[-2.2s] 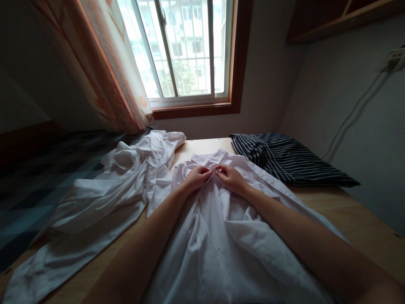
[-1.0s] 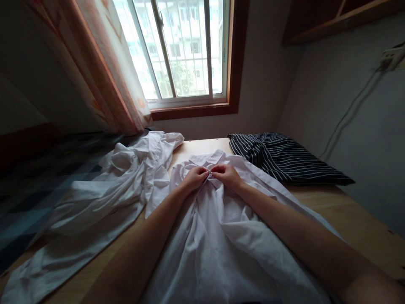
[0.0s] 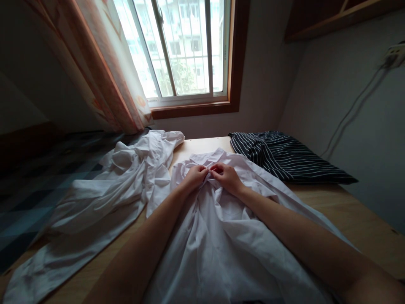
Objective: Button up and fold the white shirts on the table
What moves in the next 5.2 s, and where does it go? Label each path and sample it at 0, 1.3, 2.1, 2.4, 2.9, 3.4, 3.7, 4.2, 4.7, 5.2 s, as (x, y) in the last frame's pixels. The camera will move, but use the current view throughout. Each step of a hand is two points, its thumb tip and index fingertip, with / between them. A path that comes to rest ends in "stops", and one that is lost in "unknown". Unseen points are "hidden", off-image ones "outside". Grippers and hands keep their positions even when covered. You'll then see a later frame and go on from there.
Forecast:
left hand: (209, 171)/(208, 177) (212, 174)/(210, 178) (203, 162)/(205, 160) (211, 160)/(207, 161) (206, 151)/(202, 152) (208, 153)/(205, 152) (206, 152)/(204, 149) (181, 168)/(168, 172) (167, 158)/(167, 165) (166, 166)/(162, 164)
right hand: (211, 172)/(210, 172) (213, 170)/(213, 175) (214, 175)/(213, 179) (214, 175)/(213, 180) (210, 175)/(211, 180) (213, 180)/(212, 181) (211, 175)/(216, 182) (216, 173)/(213, 171) (216, 175)/(215, 168) (217, 175)/(216, 168)

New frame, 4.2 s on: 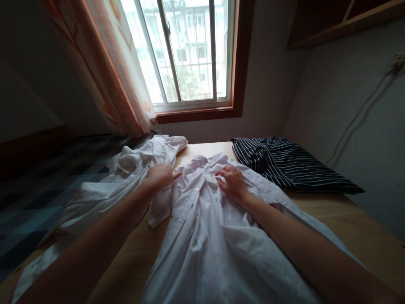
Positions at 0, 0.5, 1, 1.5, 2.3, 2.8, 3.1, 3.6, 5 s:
white button-up shirt: (220, 226) (216, 229) (215, 227) (215, 229) (214, 232) (212, 238) (213, 242) (222, 239) (224, 230)
left hand: (183, 173)/(171, 176) (170, 163)/(170, 169) (169, 170)/(165, 168) (176, 187)/(164, 194) (151, 236)/(151, 221) (141, 207)/(141, 207) (172, 211)/(160, 225) (228, 229)/(214, 244) (207, 190)/(205, 178)
right hand: (218, 179)/(215, 176) (217, 180)/(217, 173) (218, 180)/(217, 173) (217, 180)/(218, 172) (217, 180)/(218, 173) (218, 181)/(218, 173) (218, 181)/(218, 173) (218, 181)/(218, 173) (215, 186)/(220, 190)

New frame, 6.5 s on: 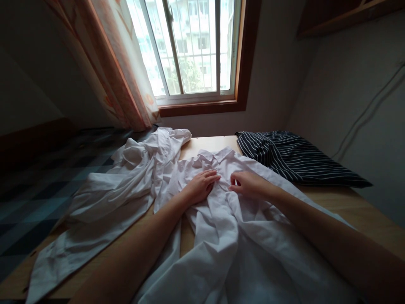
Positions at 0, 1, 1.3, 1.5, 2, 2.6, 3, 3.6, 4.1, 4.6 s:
left hand: (213, 183)/(222, 178) (220, 189)/(216, 186) (218, 185)/(218, 188) (220, 186)/(221, 189) stops
right hand: (229, 188)/(232, 187) (230, 186)/(228, 189) (228, 180)/(230, 183) (229, 179)/(230, 181) (229, 180)/(231, 182) (231, 182)/(230, 182) (226, 181)/(233, 183) (233, 184)/(231, 184) (226, 184)/(229, 185) (225, 186)/(222, 185)

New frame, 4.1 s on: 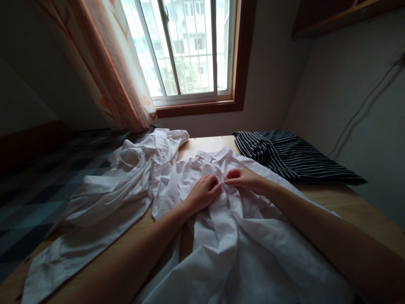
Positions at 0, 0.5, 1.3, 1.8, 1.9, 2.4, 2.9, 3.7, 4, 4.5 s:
right hand: (224, 184)/(228, 185) (223, 187)/(220, 186) (224, 183)/(223, 184) (222, 188)/(221, 188) (223, 188)/(220, 188) (224, 188)/(221, 185) (225, 188)/(221, 186) (217, 187)/(219, 184) (218, 188)/(221, 185) (219, 183)/(224, 188)

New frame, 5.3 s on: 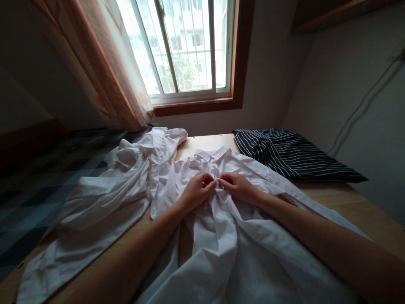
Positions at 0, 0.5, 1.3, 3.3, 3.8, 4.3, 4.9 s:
left hand: (215, 182)/(213, 184) (221, 192)/(225, 180) (192, 167)/(191, 168) (196, 150)/(193, 154) (201, 156)/(194, 161) (196, 150)/(194, 149) (223, 215)/(220, 215)
right hand: (218, 181)/(223, 188) (249, 163)/(249, 159) (257, 146)/(263, 149) (237, 148)/(237, 152) (233, 152)/(234, 152) (231, 145)/(229, 143) (240, 219)/(236, 221)

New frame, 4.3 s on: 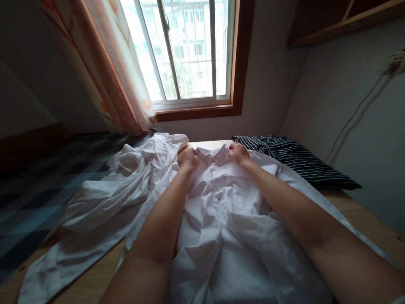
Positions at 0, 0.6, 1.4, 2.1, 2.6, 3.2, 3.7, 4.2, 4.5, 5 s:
left hand: (197, 155)/(195, 154) (222, 220)/(219, 220) (224, 234)/(224, 238) (202, 192)/(198, 181) (201, 201)/(201, 189) (194, 199)/(188, 205) (194, 200)/(186, 206) (188, 203)/(179, 209) (189, 205)/(183, 210) (184, 205)/(179, 212)
right hand: (230, 151)/(229, 149) (238, 224)/(234, 226) (258, 233)/(255, 237) (232, 181)/(230, 173) (240, 190)/(238, 178) (249, 183)/(253, 183) (250, 182)/(257, 186) (247, 183)/(252, 186) stops

